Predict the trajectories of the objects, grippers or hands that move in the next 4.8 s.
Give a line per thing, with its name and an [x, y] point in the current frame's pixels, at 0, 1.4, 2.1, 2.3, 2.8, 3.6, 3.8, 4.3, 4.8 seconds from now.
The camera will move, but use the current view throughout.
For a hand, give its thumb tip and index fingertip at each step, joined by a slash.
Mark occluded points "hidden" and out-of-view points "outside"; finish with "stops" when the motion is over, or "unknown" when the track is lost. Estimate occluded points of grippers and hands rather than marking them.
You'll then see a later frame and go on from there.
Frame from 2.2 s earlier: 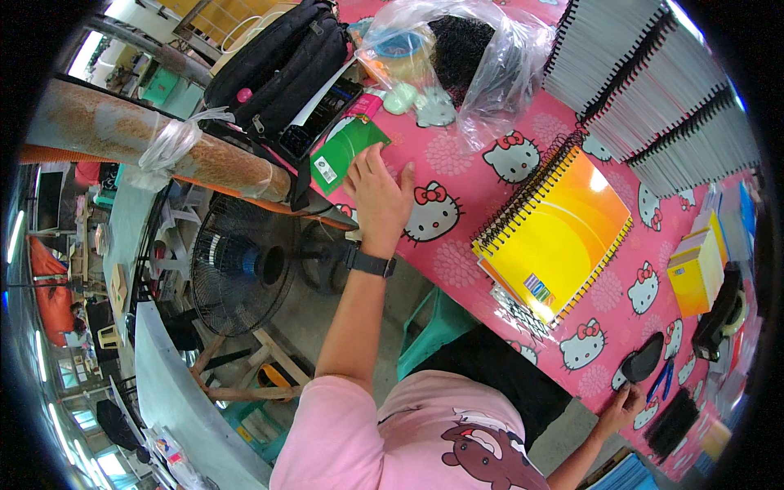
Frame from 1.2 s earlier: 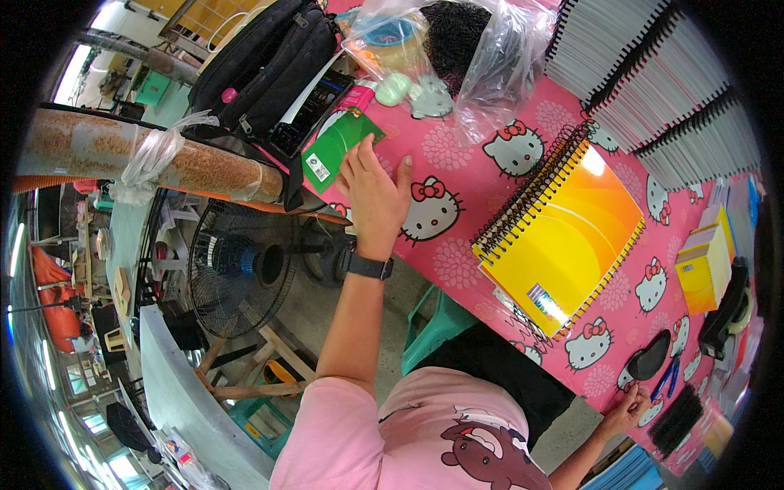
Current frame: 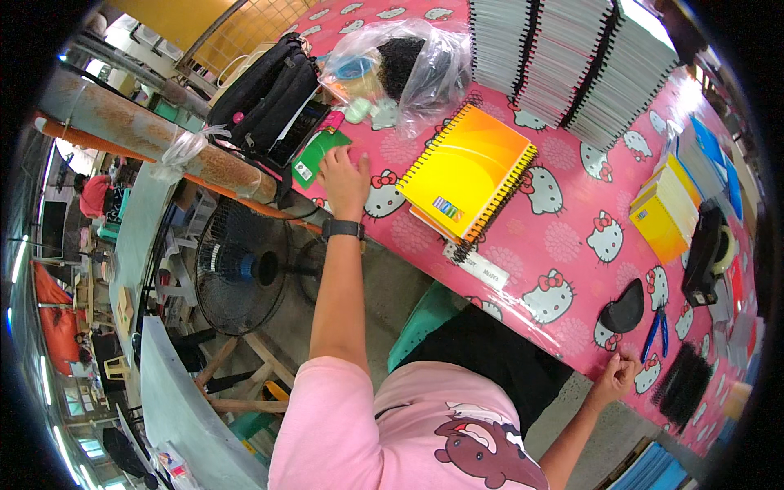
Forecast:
yellow notebook: [658, 228] [658, 228] [658, 244] [584, 305] [583, 328] [589, 335] stops
black spiral coil: hidden hidden hidden hidden hidden [690, 368] [679, 359] [604, 370] [601, 370]
left hand: [366, 157]/[347, 147] [572, 300]/[582, 284] [580, 282]/[584, 253] [570, 297]/[577, 279] [574, 327]/[588, 321] [588, 343]/[597, 335] [586, 345]/[595, 337] stops
right hand: [618, 354]/[614, 371] [646, 328]/[650, 326] [660, 264]/[667, 261] [604, 327]/[615, 319] [619, 323]/[616, 315] [693, 359]/[698, 352] [673, 355]/[681, 344] [598, 368]/[600, 358] [600, 364]/[599, 356]

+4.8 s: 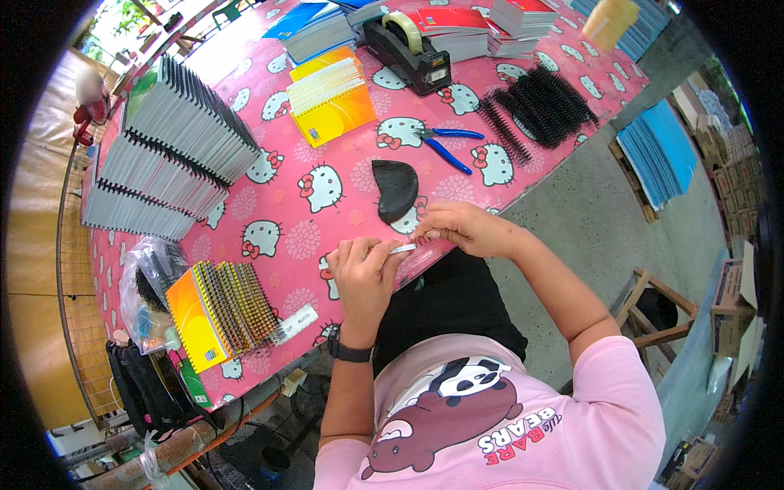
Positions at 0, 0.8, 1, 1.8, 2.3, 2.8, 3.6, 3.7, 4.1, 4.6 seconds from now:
black rubber pad: [396, 189] [396, 189] [396, 187] [411, 200] [421, 233] [403, 229] [369, 240] [374, 208] [386, 191] [386, 191]
yellow notebook: [388, 251] [362, 261] [362, 265] [367, 260] [376, 259] [379, 257] [383, 256] [383, 251] [367, 257] [363, 274]
black spiral coil: [439, 238] [431, 249] [435, 248] [424, 257] [420, 255] [400, 251] [389, 244] [385, 242] [366, 244] [367, 260]
left hand: [403, 254]/[396, 244] [407, 261]/[402, 245] [413, 259]/[405, 244] [406, 254]/[391, 242] [401, 262]/[384, 254] [382, 255]/[346, 241] [382, 251]/[352, 245] [381, 248]/[353, 240] [375, 243]/[353, 243] [375, 252]/[356, 255]
right hand: [431, 237]/[420, 237] [421, 249]/[391, 225] [411, 208]/[393, 171] [421, 219]/[402, 198] [430, 244]/[412, 233] [413, 240]/[397, 229] [376, 243]/[367, 230] [378, 220]/[371, 195] [378, 254]/[365, 232] [373, 272]/[363, 249]

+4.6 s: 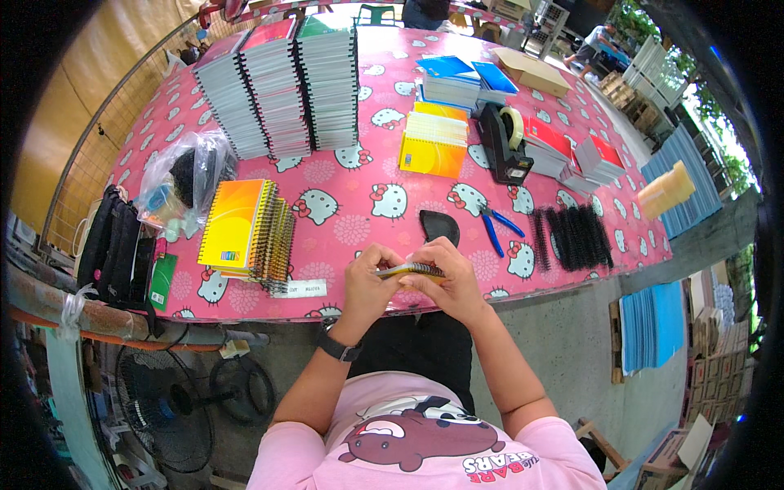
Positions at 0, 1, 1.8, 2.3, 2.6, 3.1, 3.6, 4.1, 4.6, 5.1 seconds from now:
yellow notebook: [409, 273] [414, 268] [402, 291] [202, 235] [241, 222] [248, 207] stops
black spiral coil: [413, 267] [423, 295] [304, 261] [209, 230] [254, 223] [260, 216] stops
left hand: [412, 270]/[397, 263] [406, 289]/[406, 285] [407, 289]/[401, 277] [185, 172]/[190, 171] [251, 172]/[249, 149] [251, 229]/[221, 166] [437, 153]/[447, 142] [431, 145]/[438, 138] [423, 152]/[428, 147] [419, 147]/[422, 139]
right hand: [409, 280]/[414, 258] [420, 302]/[434, 286] [424, 297]/[426, 269] [465, 272]/[465, 258] [462, 257]/[468, 241] [460, 243]/[465, 230] [461, 247]/[463, 239] [509, 236]/[509, 229] [530, 239]/[540, 232] [545, 234]/[550, 226]

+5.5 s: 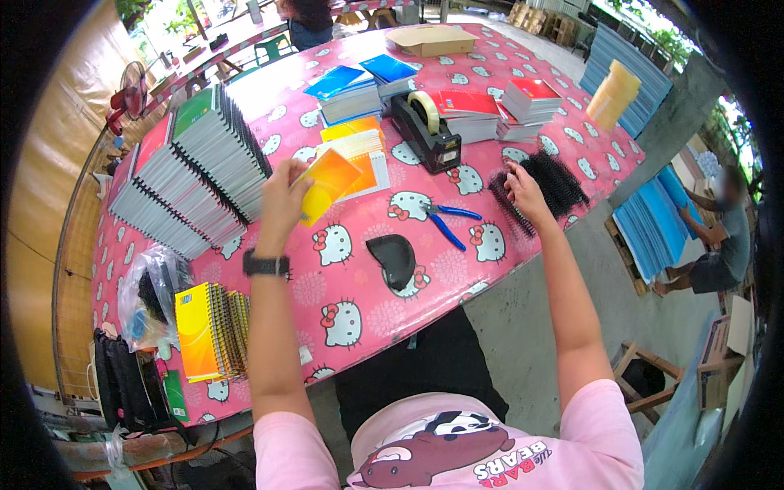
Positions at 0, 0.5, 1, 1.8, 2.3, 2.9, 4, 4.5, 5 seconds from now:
black rubber pad: [393, 260] [393, 260] [393, 260] [393, 260] [392, 260] [392, 269] [418, 327] [394, 303] [391, 279]
yellow notebook: [323, 186] [387, 305] [388, 311] [368, 314] [367, 320] [367, 318] [384, 326] [395, 326] [396, 324]
black spiral coil: [514, 196] [434, 289] [437, 303] [432, 311] [447, 315] [453, 326] [446, 341] [424, 327] [399, 320]
left hand: [311, 182]/[308, 171] [387, 309]/[381, 299] [391, 312]/[387, 304] [414, 318]/[410, 303] [419, 329]/[412, 318] [418, 334]/[411, 319] [398, 329]/[357, 301] [396, 329]/[365, 317] [396, 324]/[367, 309]
right hand: [509, 177]/[504, 172] [427, 294]/[416, 284] [429, 305]/[419, 300] [429, 314]/[410, 283] [409, 279]/[397, 246] [400, 292]/[389, 259] [434, 328]/[416, 311] [401, 317]/[392, 300] [394, 294]/[391, 268]

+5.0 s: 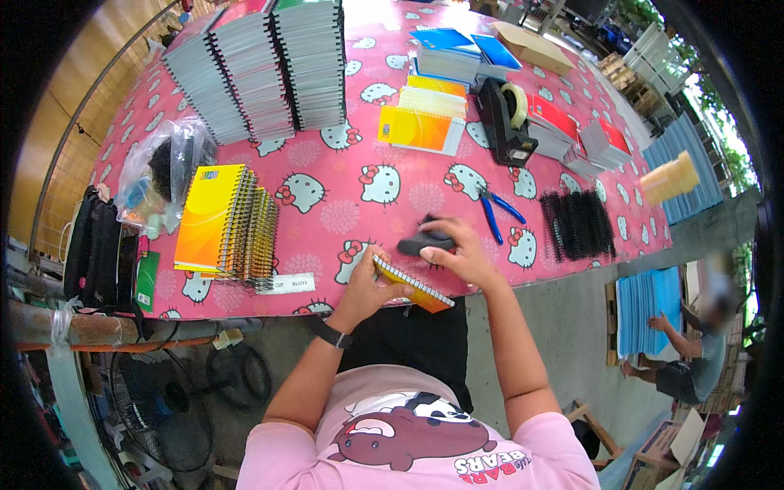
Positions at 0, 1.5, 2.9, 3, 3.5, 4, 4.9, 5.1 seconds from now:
black rubber pad: [425, 240] [448, 237] stops
yellow notebook: [412, 285] [397, 313] [211, 212] stops
yellow notebook: [415, 130] [415, 130] [411, 128] [411, 129] [365, 218] [374, 263] [395, 269] [394, 271]
black spiral coil: [415, 283] [391, 296] [235, 217] stops
black spiral coil: hidden hidden hidden hidden hidden hidden [548, 213] [528, 210]
left hand: [411, 286]/[387, 261] [402, 296]/[394, 282] [257, 235]/[234, 214] [269, 238]/[248, 216] [357, 230]/[331, 198] [359, 268]/[343, 251] [390, 277]/[397, 268] [392, 281]/[396, 271]
right hand: [424, 255]/[428, 229] [417, 298]/[415, 280] [437, 127]/[440, 117] [436, 126]/[439, 116] [415, 206]/[417, 198] [400, 251]/[406, 236] [533, 212]/[544, 208] [527, 217]/[538, 214]

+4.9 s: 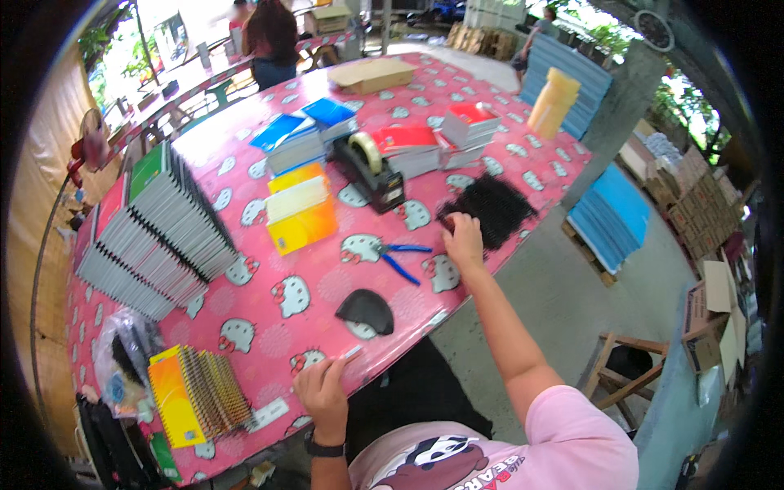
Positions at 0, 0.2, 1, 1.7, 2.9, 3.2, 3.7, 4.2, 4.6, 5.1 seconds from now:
black rubber pad: [366, 310] [366, 310] [366, 310] [366, 310] [340, 324] [341, 325] [380, 358] [363, 364] [351, 347] [341, 346]
yellow notebook: [337, 363] [338, 365] [341, 363] [348, 368] [323, 373] [327, 373] [342, 372] [329, 373] [334, 372] [353, 365]
black spiral coil: [451, 224] [436, 231] [434, 224] [395, 347] [383, 364] [383, 364] [390, 368] [371, 375] [357, 369] [375, 362]
left hand: [338, 370]/[339, 361] [343, 372]/[340, 363] [352, 365]/[349, 362] [363, 366]/[357, 361] [366, 375]/[358, 365] [363, 375]/[351, 367] [353, 376]/[347, 373] [349, 375]/[328, 353] [336, 372]/[314, 360] [351, 367]/[324, 360]
right hand: [437, 232]/[445, 223] [438, 238]/[446, 228] [428, 215]/[423, 209] [386, 354]/[376, 348] [353, 344]/[338, 311] [346, 346]/[335, 315] [385, 360]/[369, 349] [375, 358]/[358, 355] [359, 353]/[346, 342] [347, 351]/[337, 339]

